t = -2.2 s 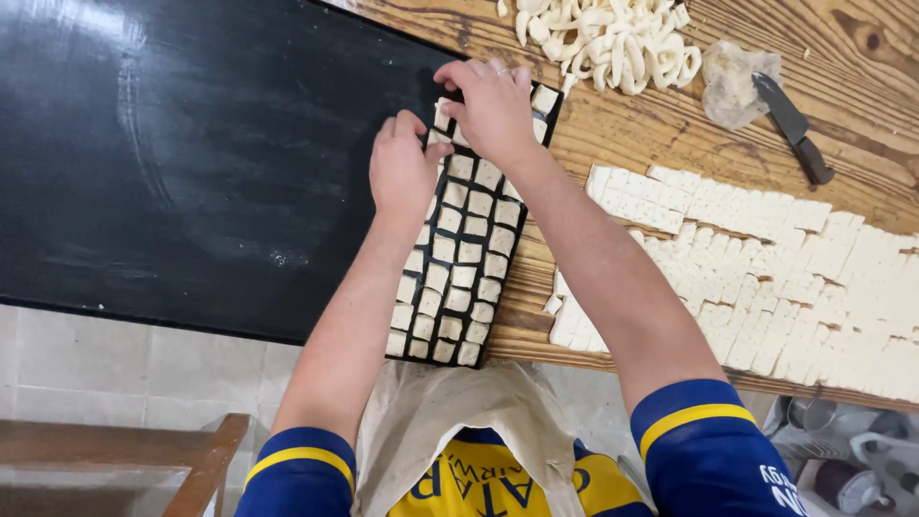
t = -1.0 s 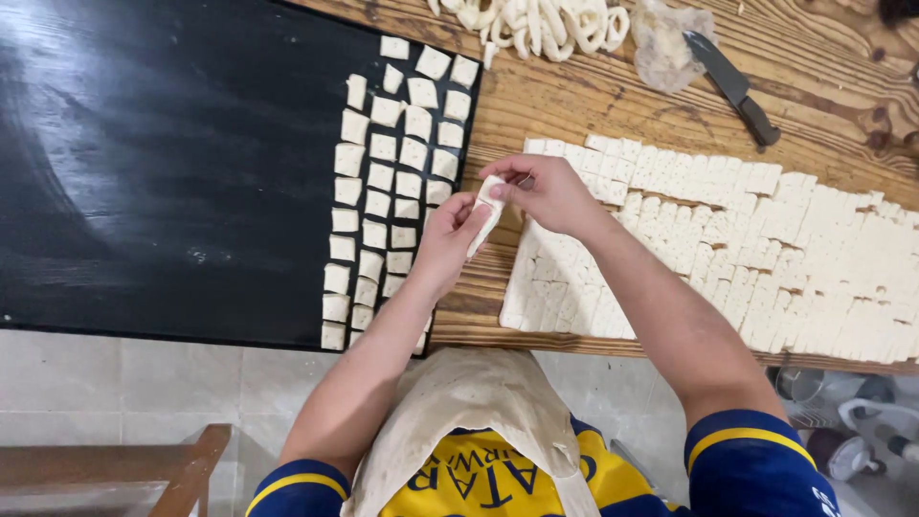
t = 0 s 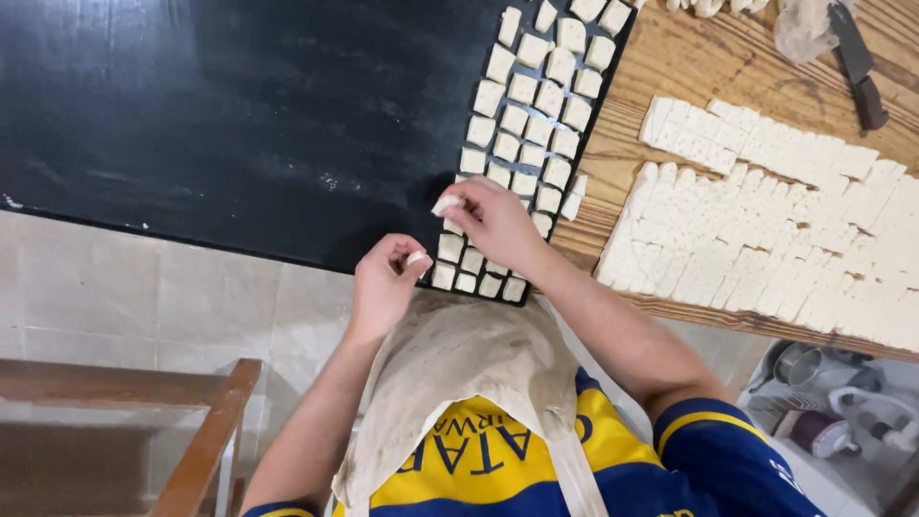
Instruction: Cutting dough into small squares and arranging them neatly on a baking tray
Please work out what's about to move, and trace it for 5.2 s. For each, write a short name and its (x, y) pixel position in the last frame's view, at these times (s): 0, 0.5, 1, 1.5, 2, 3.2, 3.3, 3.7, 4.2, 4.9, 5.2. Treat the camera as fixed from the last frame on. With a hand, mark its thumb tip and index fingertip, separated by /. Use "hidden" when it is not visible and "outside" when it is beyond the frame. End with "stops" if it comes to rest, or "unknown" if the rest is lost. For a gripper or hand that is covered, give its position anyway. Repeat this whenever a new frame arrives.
dough square: (447, 204) (423, 248) stops
dough square: hidden hidden hidden hidden (471, 197) (439, 194) stops
dough square: hidden hidden hidden hidden hidden hidden hidden (555, 173) (442, 171) (450, 172) (453, 173)
left hand: (431, 261)/(422, 249) (426, 282)/(402, 253) (613, 230)/(612, 209) (647, 184)/(645, 182) (432, 231)/(421, 222) (683, 223)/(683, 198) (689, 216)/(687, 188) (513, 227)/(510, 199) (413, 187)/(404, 165) (450, 161)/(438, 144) (452, 164)/(442, 146)
right hand: (444, 215)/(442, 200) (431, 247)/(433, 226) (671, 133)/(681, 103) (670, 166)/(675, 149) (478, 199)/(475, 190) (697, 199)/(698, 179) (701, 197)/(697, 183) (556, 183)/(560, 164) (437, 153)/(438, 143) (463, 125)/(463, 118) (458, 110)/(466, 99)

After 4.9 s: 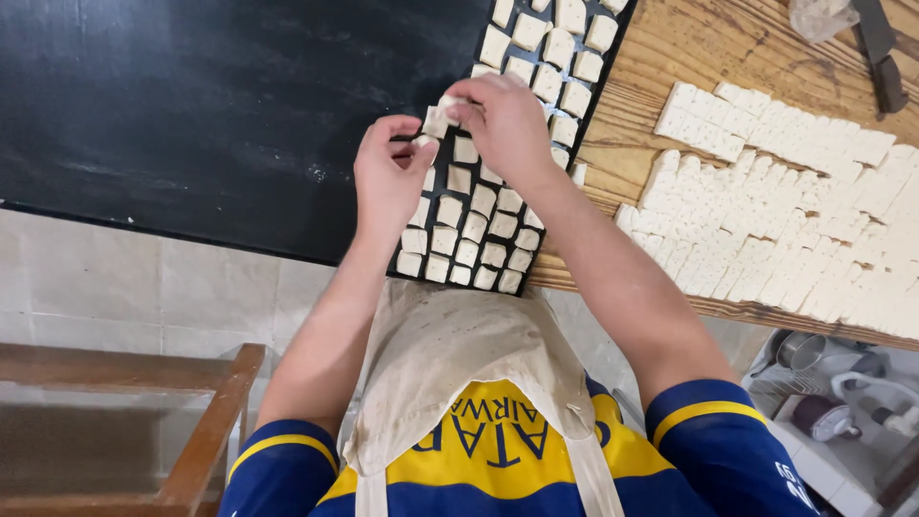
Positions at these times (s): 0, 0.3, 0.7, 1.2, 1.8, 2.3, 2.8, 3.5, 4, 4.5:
dough square: (451, 108) (444, 96) (446, 94) stops
dough square: hidden hidden hidden hidden (528, 114) (451, 55) stops
dough square: hidden hidden hidden (676, 118) (633, 111) (461, 9) outside stops
dough square: hidden hidden hidden hidden hidden hidden hidden (634, 209) outside hidden
left hand: (433, 148)/(420, 130) (437, 152)/(425, 132) (436, 154)/(419, 144) (633, 162)/(626, 128) (545, 118)/(547, 105) (455, 50)/(443, 29) (626, 251)/(617, 218) (613, 236)/(617, 203) (472, 169)/(478, 134) (457, 118)/(457, 91)
right hand: (446, 110)/(446, 102) (442, 93)/(450, 82) (452, 86)/(475, 68) (679, 124)/(694, 103) (645, 113)/(645, 98) (472, 11)/outside (639, 220)/(642, 179) (637, 212)/(634, 196) outside unknown

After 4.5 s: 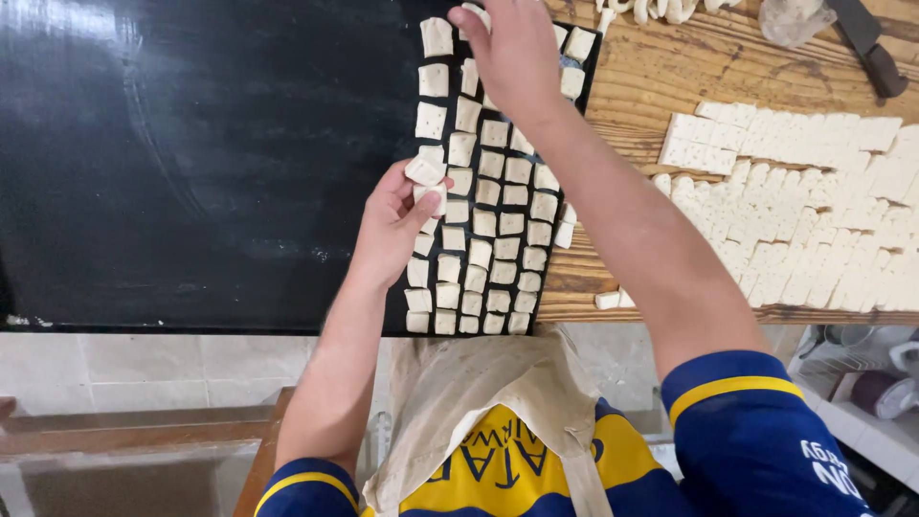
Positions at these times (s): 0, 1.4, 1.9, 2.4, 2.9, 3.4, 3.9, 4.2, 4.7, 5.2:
dough square: hidden (452, 248) (398, 317) stops
dough square: hidden hidden hidden hidden (384, 287) (385, 282) (385, 282) (393, 277) (392, 263) (392, 263)
dough square: hidden hidden hidden hidden (369, 320) (384, 302) (391, 236) stops
left hand: (440, 194)/(436, 168) (422, 287)/(398, 278) (338, 341)/(344, 330) (358, 335)/(366, 319) (377, 325)/(378, 314) (394, 321)/(360, 306) (399, 328)/(377, 320) (400, 294)/(389, 291) (657, 269)/(641, 215) (665, 265)/(674, 218)

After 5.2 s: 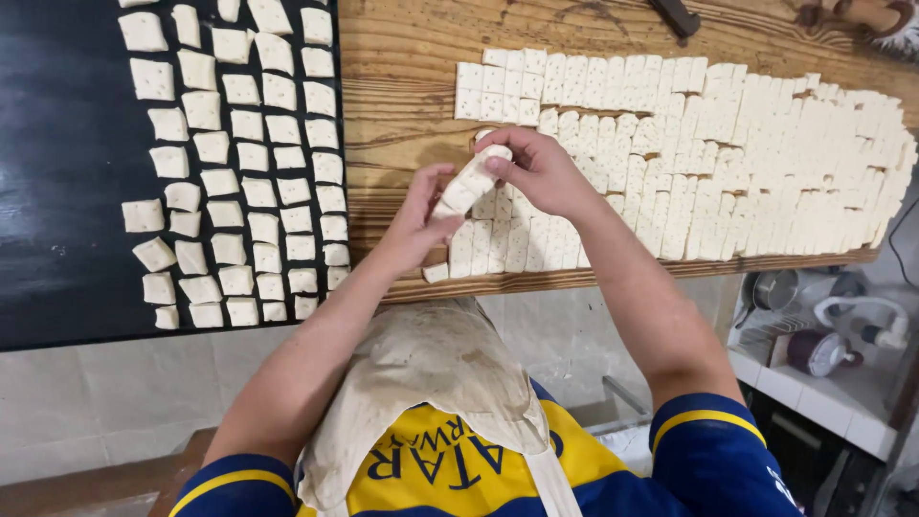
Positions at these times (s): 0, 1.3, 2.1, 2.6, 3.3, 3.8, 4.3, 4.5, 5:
dough square: (494, 157) (130, 174) stops
dough square: hidden (130, 217) (112, 91) stops
dough square: hidden (113, 248) (95, 144) (97, 49) stops
dough square: hidden hidden hidden hidden (463, 244) (482, 203) (505, 205) (432, 161) (75, 12)
dough square: hidden hidden hidden hidden hidden hidden (447, 267) (309, 205) outside
left hand: (455, 220)/(454, 169) (74, 228)/(75, 201) (46, 154)/(17, 133) (52, 182)/(43, 161) (457, 281)/(443, 230) (460, 276)/(455, 211) (442, 275)/(449, 248) (341, 226)/(333, 198) (13, 168)/(1, 149)
right hand: (481, 162)/(473, 144) (63, 144)/(64, 129) (21, 103)/(28, 87) (50, 38)/outside (459, 250)/(463, 223) (474, 211)/(480, 189) (494, 203)/(509, 184) (413, 163)/(423, 141) outside

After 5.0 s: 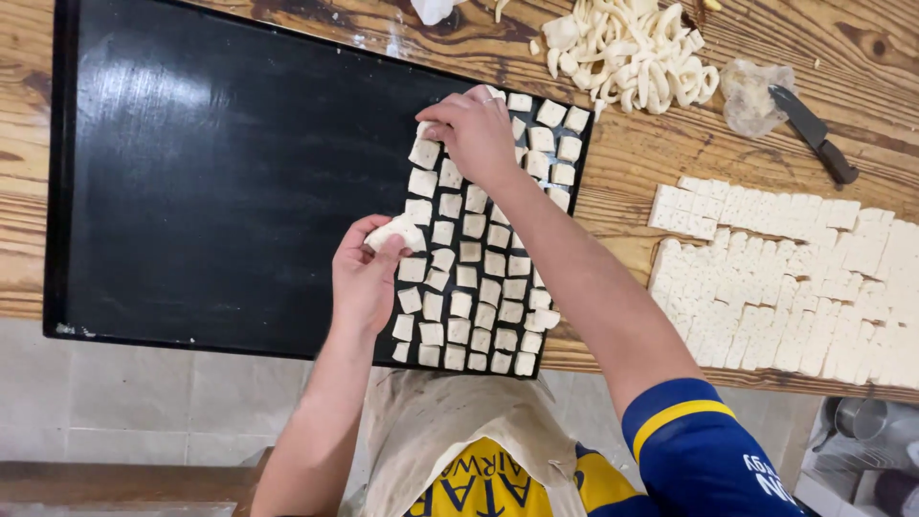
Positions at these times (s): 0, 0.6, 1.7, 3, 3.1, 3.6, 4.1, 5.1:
dough square: (405, 230) (431, 96) hidden hidden hidden (435, 110) stops
dough square: (382, 238) (374, 201) (375, 344) stops
dough square: (546, 319) (546, 319) (547, 326) (384, 317) stops
dough square: hidden hidden hidden hidden hidden hidden (495, 282) (380, 284)
dough square: hidden hidden hidden hidden hidden (659, 215) (556, 246) (386, 257)
left hand: (399, 238)/(388, 222) (373, 206)/(370, 187) (379, 353)/(373, 338) (381, 344)/(349, 313) (382, 329)/(356, 311) (593, 311)/(585, 292) (502, 285)/(496, 269) (382, 287)/(366, 272)
right hand: (429, 125)/(420, 117) (421, 84)/(418, 80) (539, 334)/(547, 321) (410, 286)/(410, 258) (507, 241)/(511, 226) (667, 232)/(674, 211) (554, 263)/(557, 239) (411, 258)/(414, 240)

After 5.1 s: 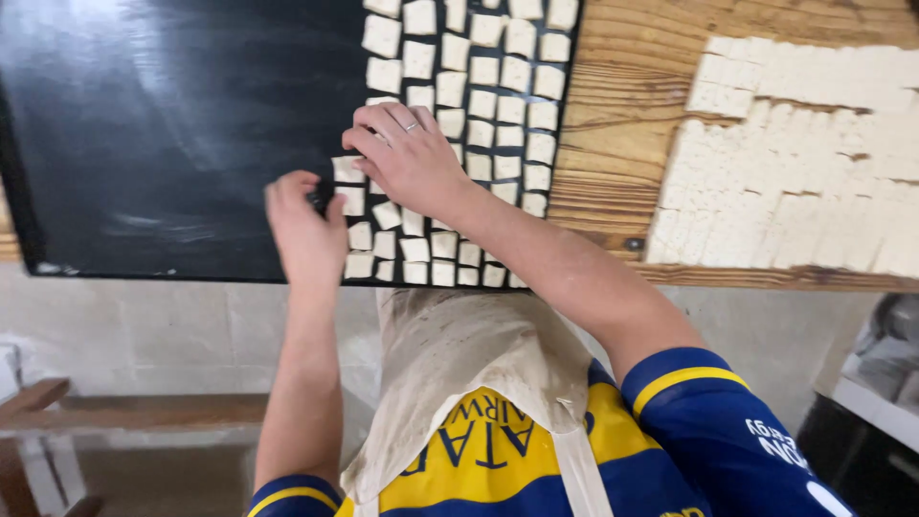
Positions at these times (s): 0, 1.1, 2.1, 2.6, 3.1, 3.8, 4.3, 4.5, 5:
dough square: hidden (715, 153) (335, 136) stops
dough square: hidden hidden (329, 173) (341, 100) stops
dough square: hidden hidden (331, 199) (327, 160) (338, 61) stops
dough square: hidden hidden (336, 226) (327, 186) (335, 136) (335, 21) stops
left hand: (340, 201)/(316, 184) (688, 216)/(686, 166) (320, 204)/(319, 177) (310, 176)/(310, 142) (314, 137)/(299, 105) (302, 156)/(288, 131) (600, 255)/(606, 237) (649, 265)/(649, 219) (646, 243)/(654, 192)
right hand: (358, 161)/(361, 141) (722, 160)/(721, 139) (318, 139)/(309, 105) (314, 104)/(318, 80) (308, 62)/(309, 40) (313, 7)/outside (674, 189)/(692, 149) (660, 248)/(674, 206) (668, 208)/(686, 184)

